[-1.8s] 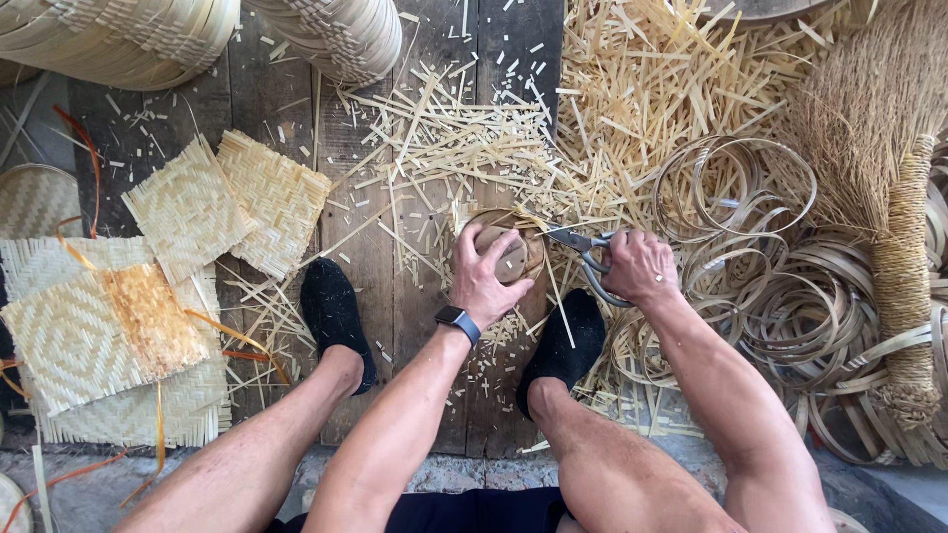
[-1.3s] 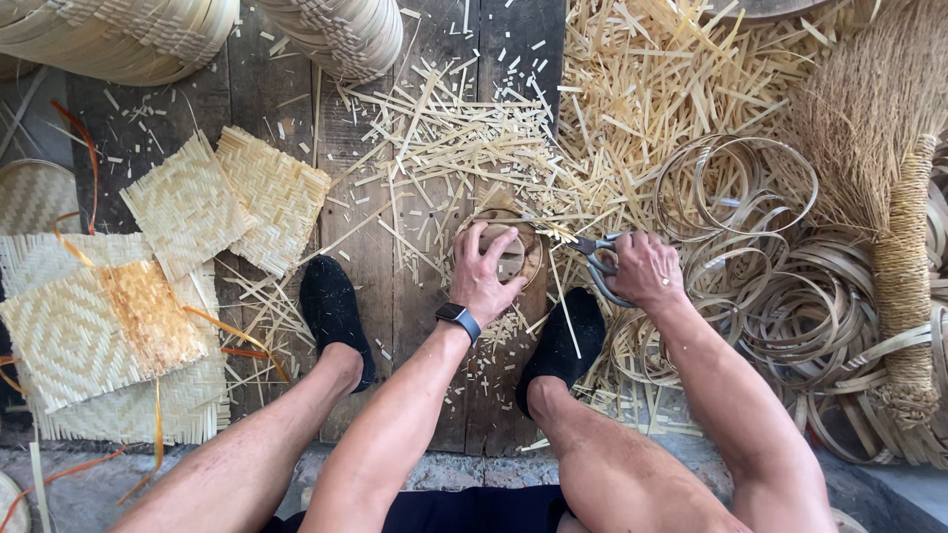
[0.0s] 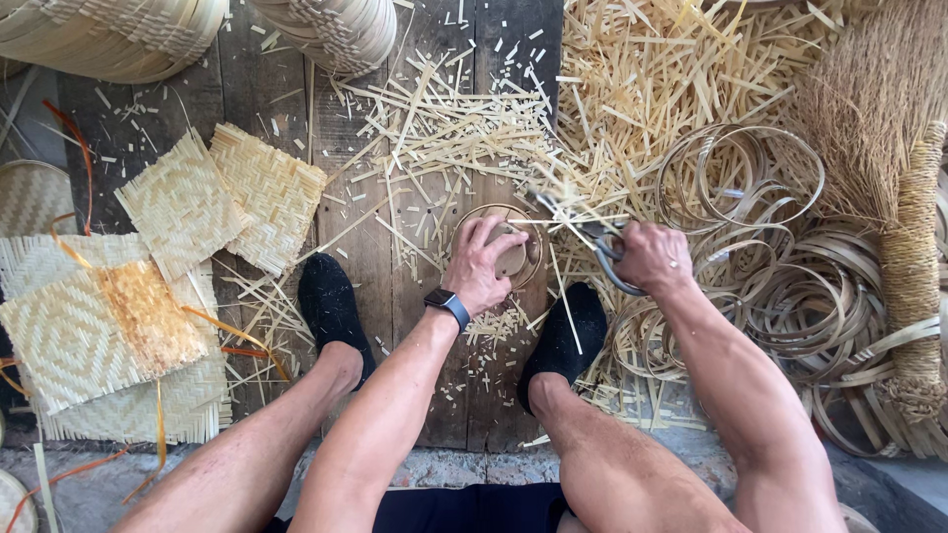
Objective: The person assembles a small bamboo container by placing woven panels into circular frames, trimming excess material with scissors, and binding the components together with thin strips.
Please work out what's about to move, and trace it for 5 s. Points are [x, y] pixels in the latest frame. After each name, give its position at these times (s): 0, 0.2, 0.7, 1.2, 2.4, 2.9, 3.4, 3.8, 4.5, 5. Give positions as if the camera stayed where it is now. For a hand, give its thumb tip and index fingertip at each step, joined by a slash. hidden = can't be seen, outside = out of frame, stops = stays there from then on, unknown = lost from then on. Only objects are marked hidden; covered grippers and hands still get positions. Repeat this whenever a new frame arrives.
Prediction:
metal scissors: [595, 237] [589, 234] [614, 236] [618, 227] stops
round wooden mold: [502, 249] [504, 250] [503, 252] [516, 272] [519, 257] [518, 272] [531, 257] [527, 254] [540, 267] [532, 274]
small round woven tray: [499, 216] [501, 216] [502, 215] [521, 240] [516, 226] [516, 251] [522, 234] [518, 230] [454, 246] [443, 232]
left hand: [497, 279]/[522, 240] [497, 281]/[525, 246] [505, 271]/[516, 229] [510, 234]/[510, 224] [478, 263]/[475, 241] [500, 258]/[510, 235] [515, 235]/[514, 219] [509, 227]/[510, 211] [417, 204]/[427, 222] [398, 238]/[390, 241]
right hand: [616, 249]/[633, 250] [598, 254]/[630, 242] [613, 251]/[636, 260] [550, 253]/[554, 247] [563, 268]/[580, 255] [541, 255]/[531, 241] [511, 276]/[541, 246] [505, 269]/[539, 256] [526, 286]/[553, 256] [508, 300]/[563, 252]

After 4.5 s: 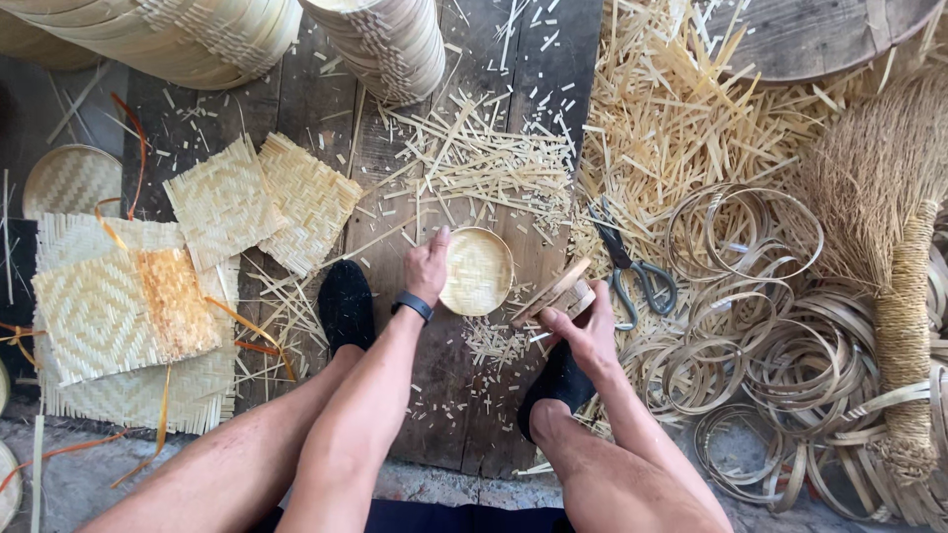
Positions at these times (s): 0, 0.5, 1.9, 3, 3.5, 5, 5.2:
round wooden mold: [560, 298] [551, 303] [556, 305] [560, 301] [575, 316] [582, 354] [588, 332]
small round woven tray: [476, 271] [467, 257] outside outside outside hidden hidden
stack of small woven trays: [385, 44] [385, 44] [385, 44] [385, 44] outside outside outside
left hand: [446, 228]/[452, 246] [424, 258]/[414, 261] [376, 59]/[404, 42] [376, 70]/[313, 6] [436, 96]/[349, 43] outside outside
right hand: [546, 314]/[572, 289] [526, 326]/[582, 286] [532, 329]/[584, 290] [537, 324]/[589, 283] [552, 343]/[603, 298] [593, 350]/[609, 337] [569, 358]/[613, 315]

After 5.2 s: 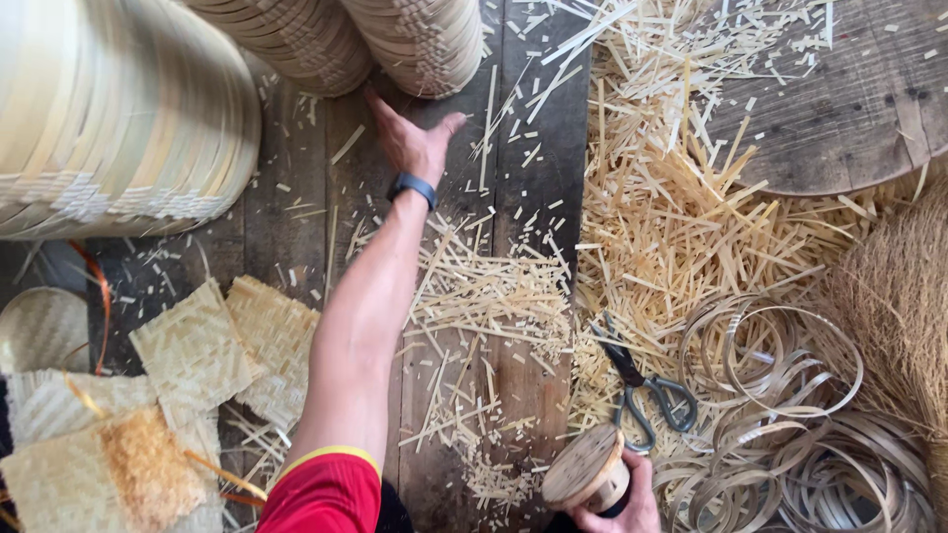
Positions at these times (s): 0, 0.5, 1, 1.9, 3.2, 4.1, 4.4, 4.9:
round wooden mold: [588, 472] [537, 400] [495, 387] [502, 394] hidden hidden [501, 392] hidden
square woven bamboo panel: [195, 352] [195, 352] [195, 352] [195, 352] [508, 409] [515, 407] [540, 427] [514, 406]
left hand: [463, 111]/[361, 84] [505, 390]/[512, 381] [458, 379]/[454, 366] [465, 400]/[459, 385] [466, 393]/[460, 387] [473, 401]/[464, 395] [524, 482]/[525, 473] [474, 401]/[466, 386]
right hand: [569, 507]/[614, 449] [576, 422]/[554, 401] [548, 421]/[550, 401] [587, 373]/[590, 347] [575, 410]/[572, 394] [511, 457]/[513, 423] [526, 454]/[521, 426] [509, 463]/[507, 426]

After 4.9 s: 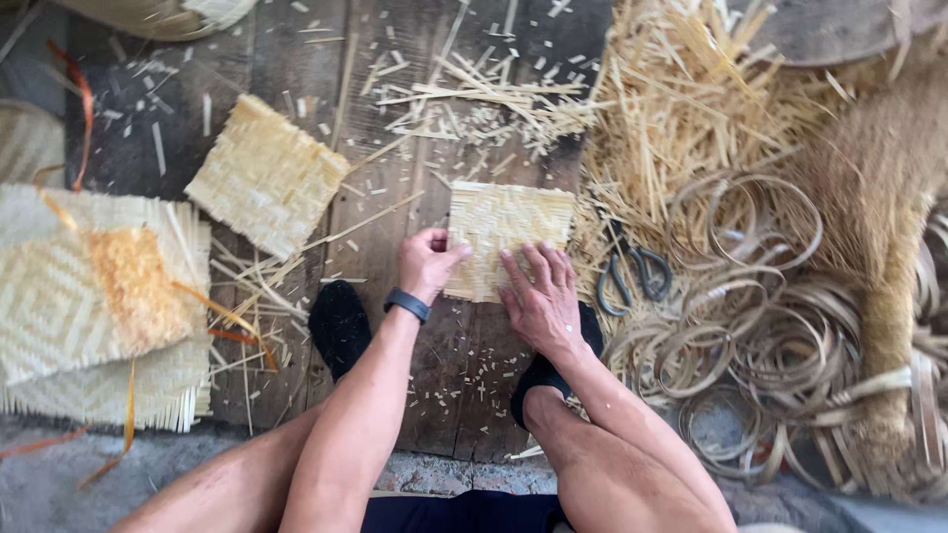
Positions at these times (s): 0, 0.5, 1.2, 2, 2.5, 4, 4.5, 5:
thin bamboo ring: [766, 227] [766, 227] [776, 242] [590, 365] [549, 418] [517, 331] [504, 278] [504, 263]
left hand: [466, 246]/[457, 235] [463, 251]/[452, 237] [460, 229]/[423, 204] [551, 292]/[561, 284] [544, 300]/[584, 366] [488, 249]/[469, 273] [454, 219]/[459, 241] [452, 216]/[449, 237]
right hand: [501, 290]/[502, 251] [704, 284]/[725, 274] [756, 302]/[755, 294] [659, 376]/[686, 332] [557, 428]/[539, 431] [560, 250]/[580, 286] [562, 270]/[558, 257] [553, 250]/[552, 238]

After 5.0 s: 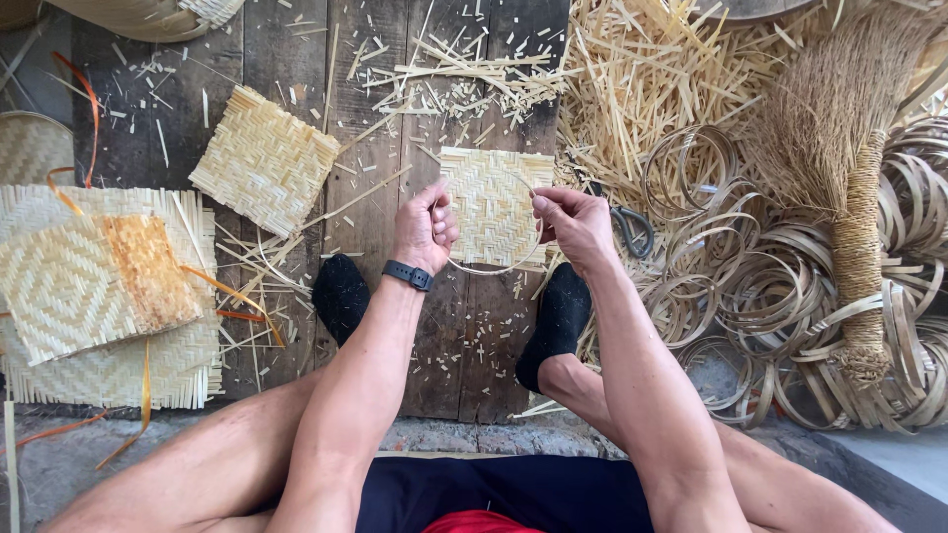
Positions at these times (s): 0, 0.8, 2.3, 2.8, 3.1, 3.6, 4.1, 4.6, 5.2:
left hand: [441, 178]/[439, 199] [452, 206]/[442, 198] [453, 204]/[445, 194] [503, 168]/[498, 168] [499, 161]/[499, 164] [495, 160]/[489, 166] [457, 185]/[452, 194] [457, 190]/[454, 202] [488, 266]/[492, 263]
right hand: [536, 202]/[534, 193] [536, 207]/[541, 199] [525, 206]/[536, 211] [484, 252]/[481, 272] [530, 186]/[538, 188] [522, 170]/[525, 183] [466, 166]/[488, 173] [544, 117]/[548, 114] [608, 260]/[634, 236]

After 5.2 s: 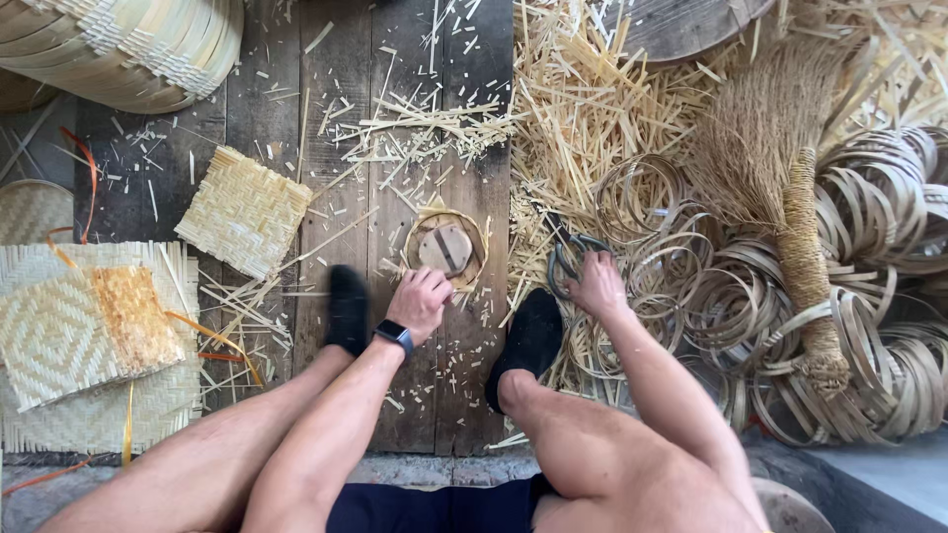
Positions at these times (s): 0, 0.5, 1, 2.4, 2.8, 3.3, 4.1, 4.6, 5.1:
metal scissors: [567, 247] [597, 271] [583, 212] [539, 242] [538, 241] [529, 240] [533, 240] [530, 241] [523, 245]
round wooden mold: [444, 249] [439, 244] [444, 236] [463, 241] [463, 241] [463, 246] stops
square woven bamboo panel: [444, 246] [438, 240] [446, 229] [462, 235] [460, 234] [459, 240] stops
left hand: [443, 298]/[446, 295] [465, 268]/[431, 226] [465, 264]/[446, 216] [486, 265]/[472, 216] [486, 263]/[459, 215] [480, 266]/[462, 220] [485, 266]/[446, 224] [481, 269]/[461, 225] [482, 270]/[463, 228]
right hand: [565, 283]/[588, 258] [596, 295]/[609, 292] [576, 221]/[607, 234] [546, 253]/[573, 239] [551, 250]/[577, 238] [537, 255]/[566, 237] [550, 253]/[571, 238] [540, 257]/[569, 237] [536, 259]/[561, 242]

